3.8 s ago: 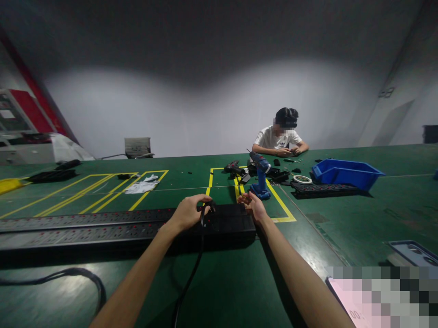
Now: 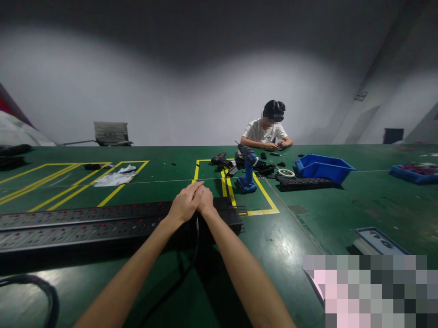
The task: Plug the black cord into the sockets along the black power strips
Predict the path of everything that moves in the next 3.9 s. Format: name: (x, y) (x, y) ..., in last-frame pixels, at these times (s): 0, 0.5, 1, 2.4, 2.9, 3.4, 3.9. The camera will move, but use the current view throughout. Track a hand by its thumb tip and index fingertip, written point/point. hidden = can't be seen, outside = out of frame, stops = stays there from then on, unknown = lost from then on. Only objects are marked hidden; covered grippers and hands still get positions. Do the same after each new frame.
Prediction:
left hand: (202, 190)/(205, 182) (198, 196)/(199, 188) (193, 199)/(196, 199) (190, 203)/(196, 199) stops
right hand: (195, 190)/(195, 192) (194, 193)/(197, 194) (210, 196)/(212, 199) (198, 211)/(195, 199) (199, 205)/(194, 199) (197, 207)/(195, 200) (195, 211)/(193, 199)

